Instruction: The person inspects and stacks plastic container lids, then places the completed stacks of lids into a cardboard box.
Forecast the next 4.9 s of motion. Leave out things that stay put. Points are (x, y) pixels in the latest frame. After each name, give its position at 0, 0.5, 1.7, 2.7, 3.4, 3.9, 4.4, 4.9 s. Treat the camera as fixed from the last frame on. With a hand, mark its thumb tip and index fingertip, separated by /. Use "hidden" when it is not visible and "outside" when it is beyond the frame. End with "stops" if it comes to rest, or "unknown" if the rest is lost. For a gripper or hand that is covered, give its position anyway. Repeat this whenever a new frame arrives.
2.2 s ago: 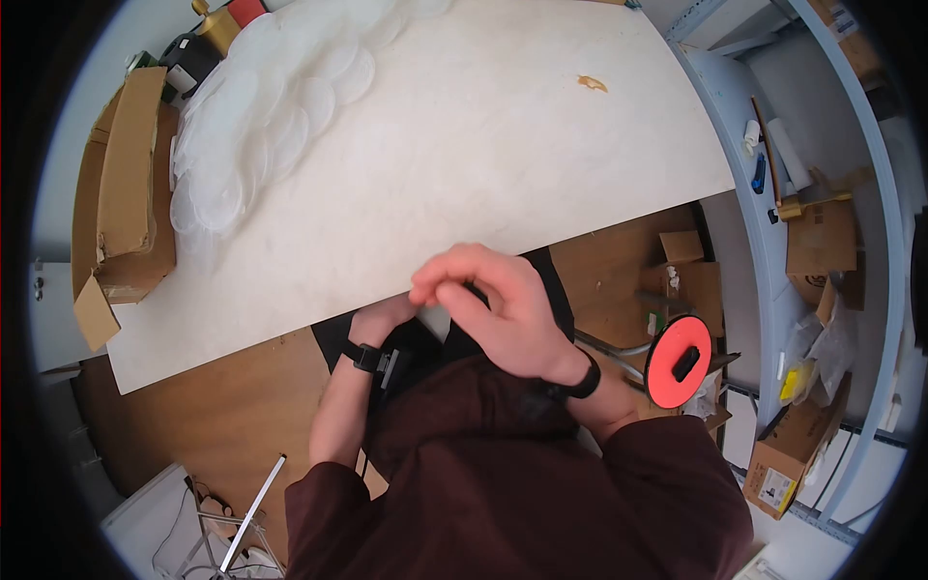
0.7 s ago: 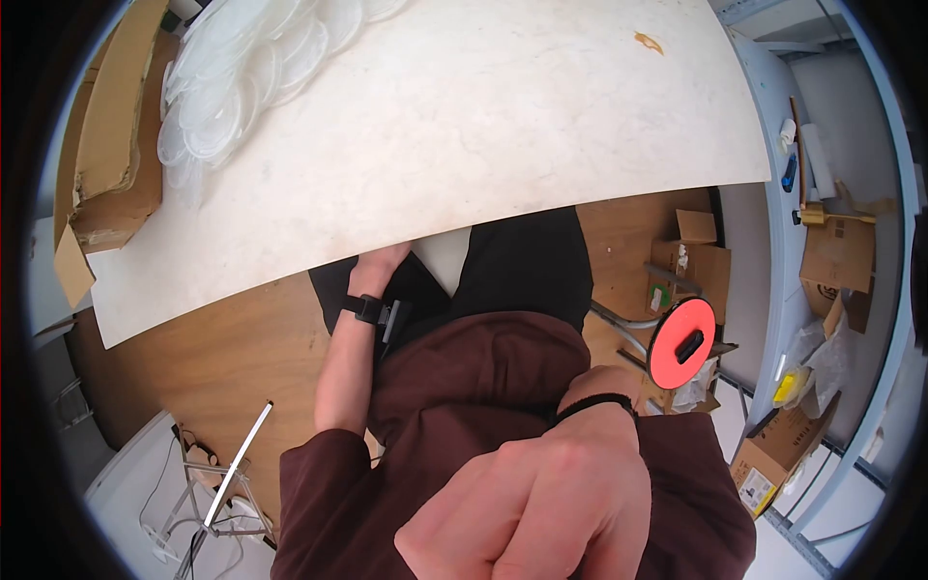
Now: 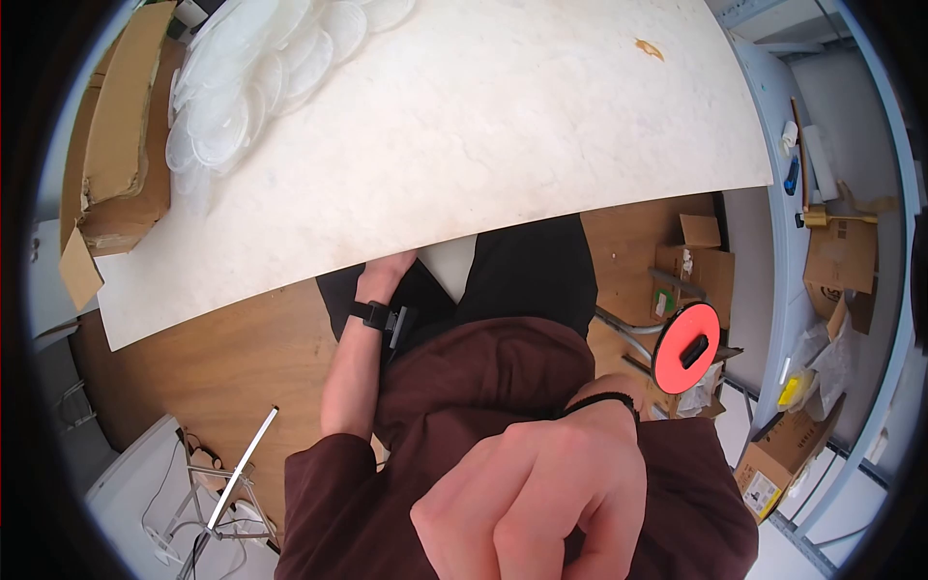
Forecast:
translucent round plastic lid: hidden hidden hidden (205, 144) (386, 187) (386, 187) hidden hidden
translucent round plastic lid: hidden hidden hidden hidden (239, 188) (297, 203) (384, 181) (382, 186)
left hand: (409, 223)/(409, 206) (411, 224)/(412, 208) (228, 288)/(245, 284) (193, 212)/(183, 199) (275, 208)/(214, 166) (329, 241)/(272, 174) (393, 228)/(373, 167) (369, 231)/(343, 175)
right hand: outside (600, 566)/(588, 577) (595, 293)/(594, 295) (565, 274)/(565, 271) (483, 188)/(480, 184) (478, 187)/(478, 187) (481, 189)/(479, 188) (479, 195)/(475, 189)

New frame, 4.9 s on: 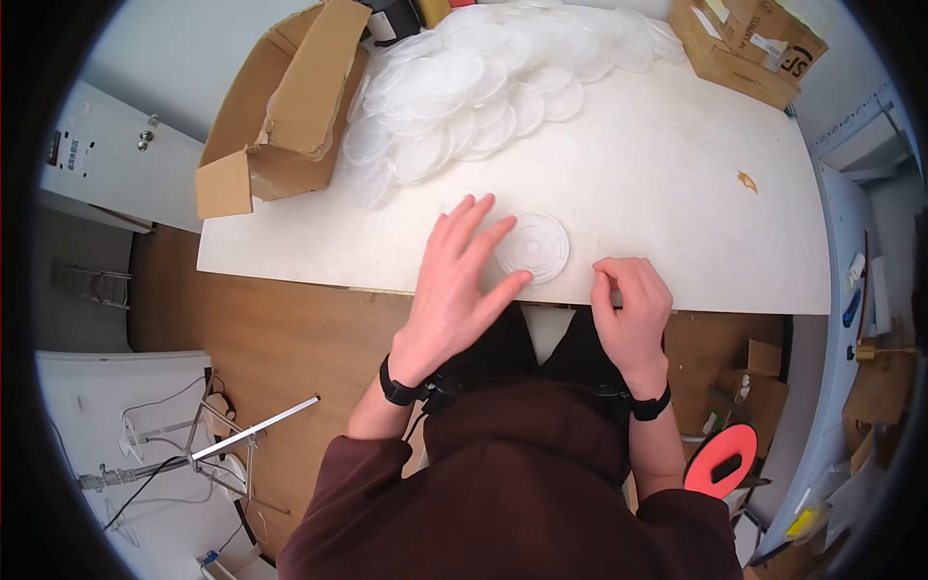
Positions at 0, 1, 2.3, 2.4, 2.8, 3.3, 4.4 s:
translucent round plastic lid: hidden (437, 241) (533, 249) (533, 249) (533, 249) hidden hidden
translucent round plastic lid: hidden hidden hidden hidden (354, 195) (522, 240) (536, 247)
left hand: (515, 276)/(511, 228) (431, 282)/(426, 278) (466, 244)/(453, 221) (395, 202)/(374, 181) (362, 221)/(349, 224) (513, 284)/(504, 263) (368, 176)/(361, 168)

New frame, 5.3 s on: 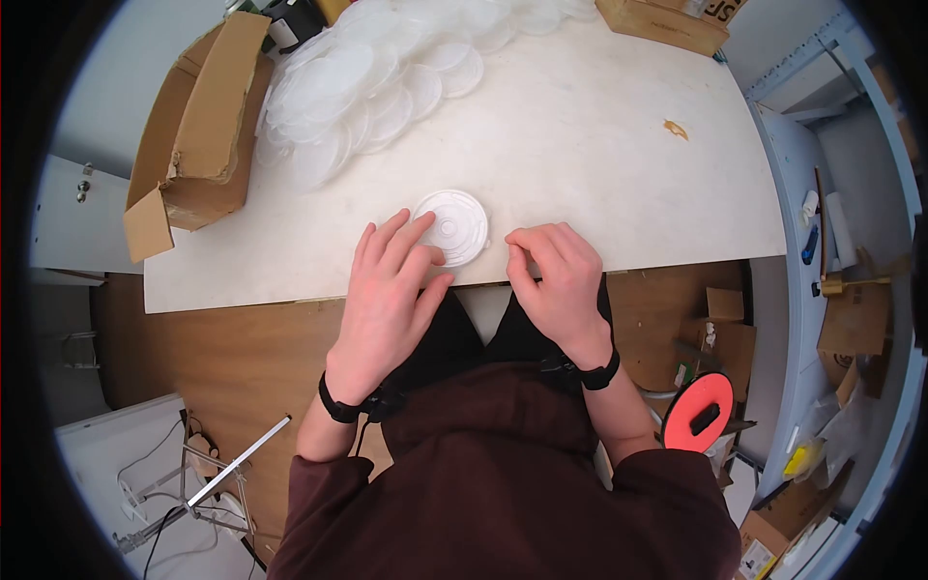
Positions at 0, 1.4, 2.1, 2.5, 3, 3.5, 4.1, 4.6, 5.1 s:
translucent round plastic lid: hidden hidden hidden (313, 192) (453, 224) (456, 220) (456, 220) hidden hidden
translucent round plastic lid: hidden hidden hidden hidden hidden hidden (333, 195) (461, 219) (456, 219)
left hand: (442, 277)/(432, 261) (439, 272)/(424, 213) (335, 206)/(314, 177) (319, 227)/(316, 223) (441, 272)/(432, 258) (345, 201)/(326, 186) (356, 222)/(330, 211) (472, 259)/(457, 202) (320, 212)/(301, 199)

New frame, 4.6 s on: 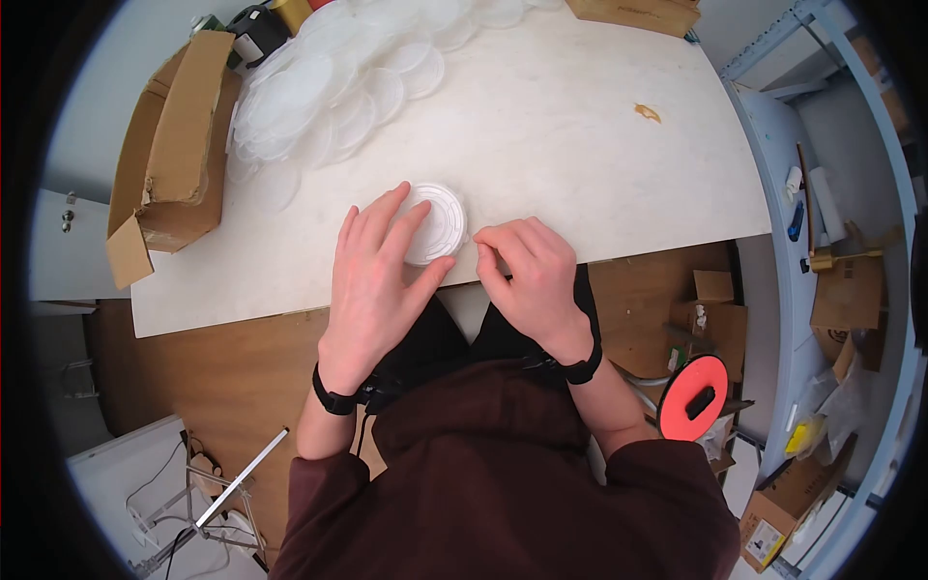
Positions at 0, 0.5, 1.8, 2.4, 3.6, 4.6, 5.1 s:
translucent round plastic lid: (274, 181) (274, 181) (418, 223) (423, 219) hidden hidden hidden
translucent round plastic lid: hidden hidden hidden hidden (405, 206) (423, 216) (423, 216)
translucent round plastic lid: hidden hidden hidden hidden (293, 98) (295, 99) (324, 138)
left hand: (442, 261)/(422, 205) (291, 225)/(272, 213) (412, 268)/(404, 237) (441, 255)/(422, 207) (384, 257)/(383, 247) (296, 127)/(283, 112) (328, 182)/(314, 179)

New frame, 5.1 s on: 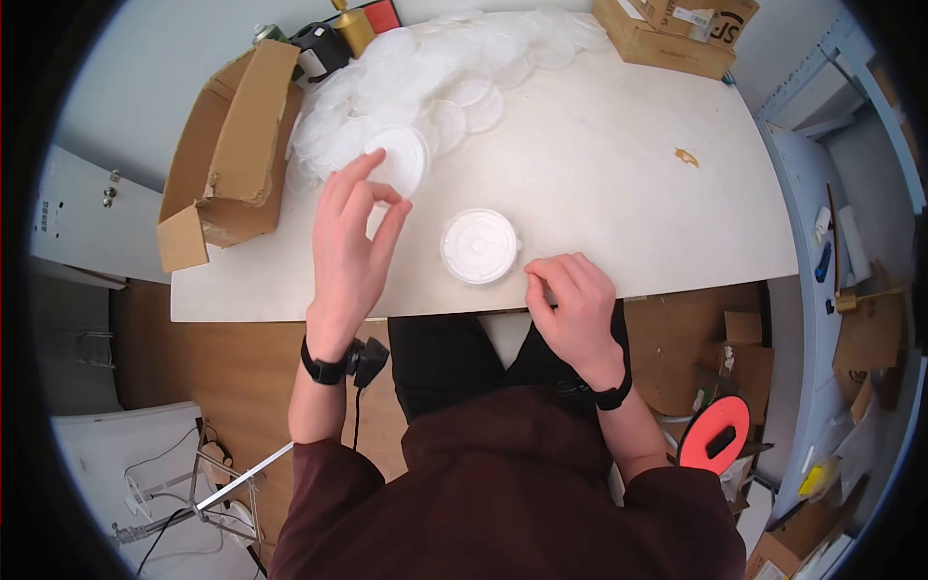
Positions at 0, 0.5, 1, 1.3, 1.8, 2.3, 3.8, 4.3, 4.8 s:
translucent round plastic lid: (396, 162) (467, 222) (484, 243) (481, 241) (481, 241) hidden hidden hidden hidden
translucent round plastic lid: hidden hidden (359, 145) (359, 145) (358, 142) (487, 240) hidden hidden hidden
left hand: (396, 203)/(384, 200) (452, 258)/(448, 250) (479, 286)/(481, 273) (488, 289)/(499, 256) (356, 174)/(354, 161) (476, 286)/(471, 272) (483, 286)/(495, 254) (333, 170)/(330, 154) (332, 171)/(330, 166)

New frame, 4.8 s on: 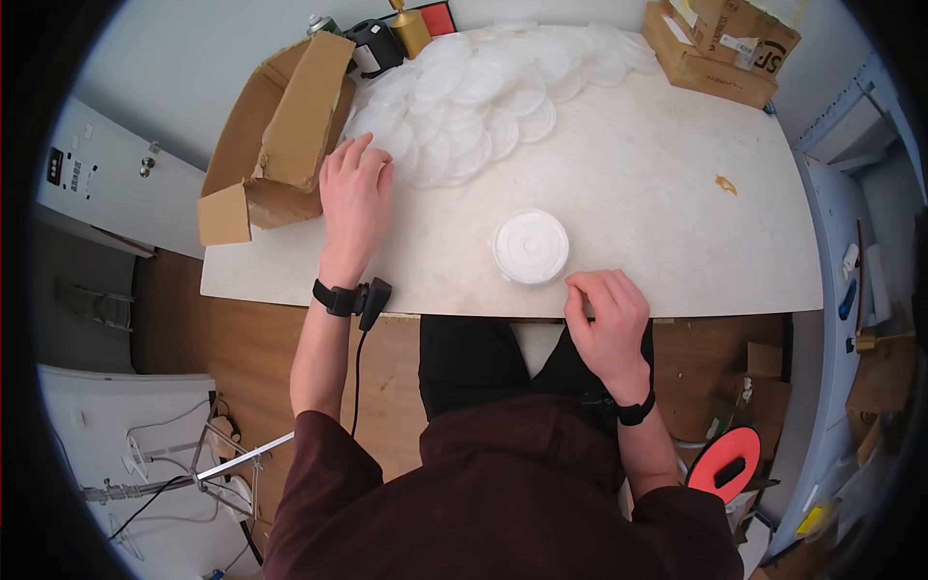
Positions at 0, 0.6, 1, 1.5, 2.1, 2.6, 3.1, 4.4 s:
translucent round plastic lid: (389, 148) (531, 235) (535, 246) (535, 246) hidden hidden hidden hidden
translucent round plastic lid: hidden (425, 210) (425, 210) (412, 217) (535, 246) (531, 244) (531, 244) hidden
translucent round plastic lid: hidden hidden hidden hidden hidden hidden (430, 162) (530, 240)
left hand: (384, 166)/(382, 161) (506, 271)/(508, 262) (510, 291)/(524, 245) (435, 243)/(405, 182) (541, 288)/(544, 227) (424, 187)/(418, 171) (428, 195)/(425, 187) (381, 150)/(376, 123)

